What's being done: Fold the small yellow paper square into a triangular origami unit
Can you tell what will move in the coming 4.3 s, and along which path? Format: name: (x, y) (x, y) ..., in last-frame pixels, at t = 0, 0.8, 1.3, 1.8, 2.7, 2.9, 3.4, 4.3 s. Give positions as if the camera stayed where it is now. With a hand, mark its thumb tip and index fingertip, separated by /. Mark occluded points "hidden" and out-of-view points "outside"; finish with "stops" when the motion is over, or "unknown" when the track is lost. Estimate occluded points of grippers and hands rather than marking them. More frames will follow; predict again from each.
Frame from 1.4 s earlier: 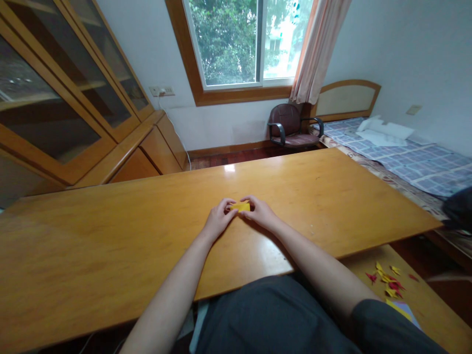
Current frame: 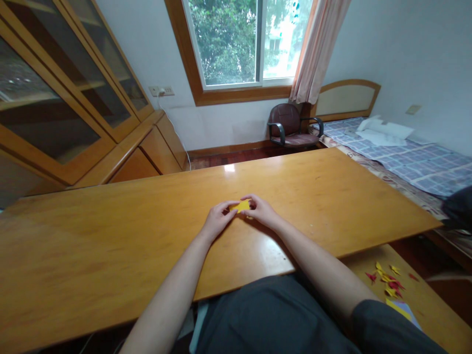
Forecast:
left hand: (237, 211)/(238, 205) (234, 208)/(235, 202) (237, 212)/(239, 205) (238, 213)/(239, 203) (236, 209)/(233, 197) (236, 209)/(233, 197) (239, 213)/(241, 208) (234, 207)/(232, 201)
right hand: (242, 212)/(241, 202) (245, 206)/(248, 197) (246, 205)/(246, 200) (245, 206)/(245, 201) (248, 202)/(251, 197) (248, 202)/(250, 197) (248, 203)/(250, 198) (244, 207)/(245, 209)

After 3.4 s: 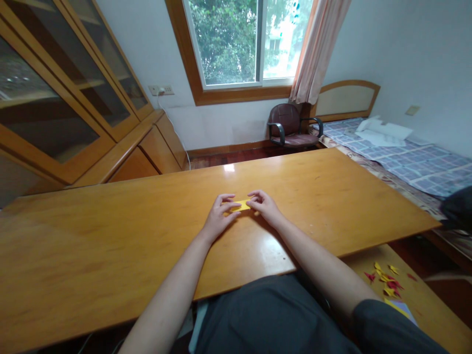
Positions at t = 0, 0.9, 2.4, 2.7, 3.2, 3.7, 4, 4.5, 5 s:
left hand: (239, 212)/(241, 207) (234, 207)/(232, 200) (236, 209)/(236, 207) (236, 209)/(236, 205) (235, 210)/(236, 205) (236, 210)/(237, 206) stops
right hand: (248, 203)/(250, 197) (244, 207)/(245, 208) (246, 206)/(245, 205) (245, 208)/(242, 202) (244, 208)/(241, 205) (244, 208)/(241, 205) (242, 208)/(241, 211) (243, 208)/(243, 211) (245, 203)/(246, 207)

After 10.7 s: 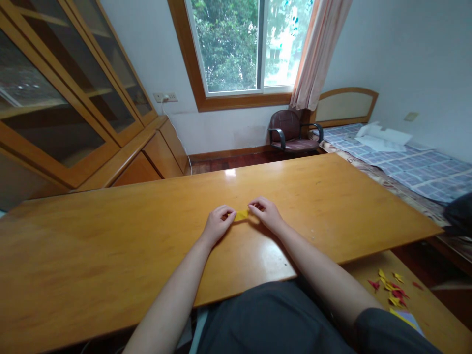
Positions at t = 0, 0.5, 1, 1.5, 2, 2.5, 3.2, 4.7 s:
right hand: (251, 208)/(250, 209) (244, 217)/(245, 219) (247, 212)/(249, 215) (246, 213)/(247, 216) (245, 218)/(244, 219) (253, 204)/(253, 208) (248, 210)/(250, 214) (250, 209)/(250, 212)

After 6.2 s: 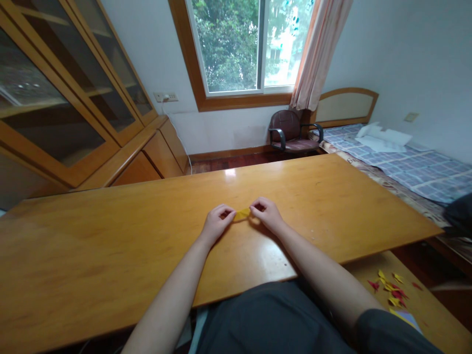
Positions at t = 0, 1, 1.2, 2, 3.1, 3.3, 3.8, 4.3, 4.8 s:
left hand: (235, 213)/(235, 217) (230, 208)/(230, 207) (240, 217)/(240, 206) (241, 216)/(240, 206) (240, 216)/(241, 207) (239, 216)/(241, 206) (234, 211)/(240, 209) (237, 214)/(238, 212) (234, 212)/(235, 209)
right hand: (251, 208)/(252, 210) (252, 205)/(252, 208) (251, 207)/(251, 209) (246, 213)/(247, 213) (245, 214)/(248, 215) (245, 214)/(249, 216) (247, 213)/(249, 217) (246, 220)/(249, 223) (248, 214)/(246, 204)

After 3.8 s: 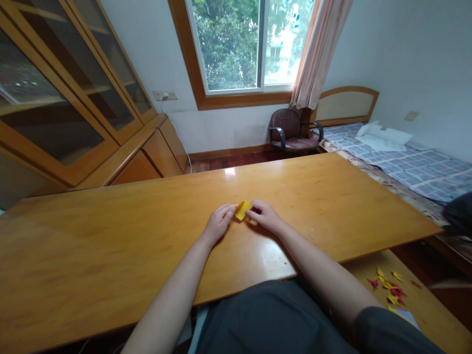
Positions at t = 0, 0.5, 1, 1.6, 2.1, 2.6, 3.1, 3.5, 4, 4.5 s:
left hand: (234, 210)/(240, 208) (236, 213)/(238, 211) (234, 211)/(234, 208) (233, 210)/(234, 201) (238, 216)/(237, 214) (239, 216)/(240, 208) (241, 218)/(243, 214) (239, 215)/(241, 214) (235, 212)/(235, 213) (233, 209)/(234, 210)
right hand: (247, 212)/(249, 216) (246, 219)/(249, 222) (248, 213)/(246, 203) (248, 215)/(242, 215) (246, 213)/(246, 217) (247, 211)/(246, 204) (247, 209)/(247, 209) (244, 214)/(243, 214) (247, 209)/(247, 211) (248, 206)/(247, 205)

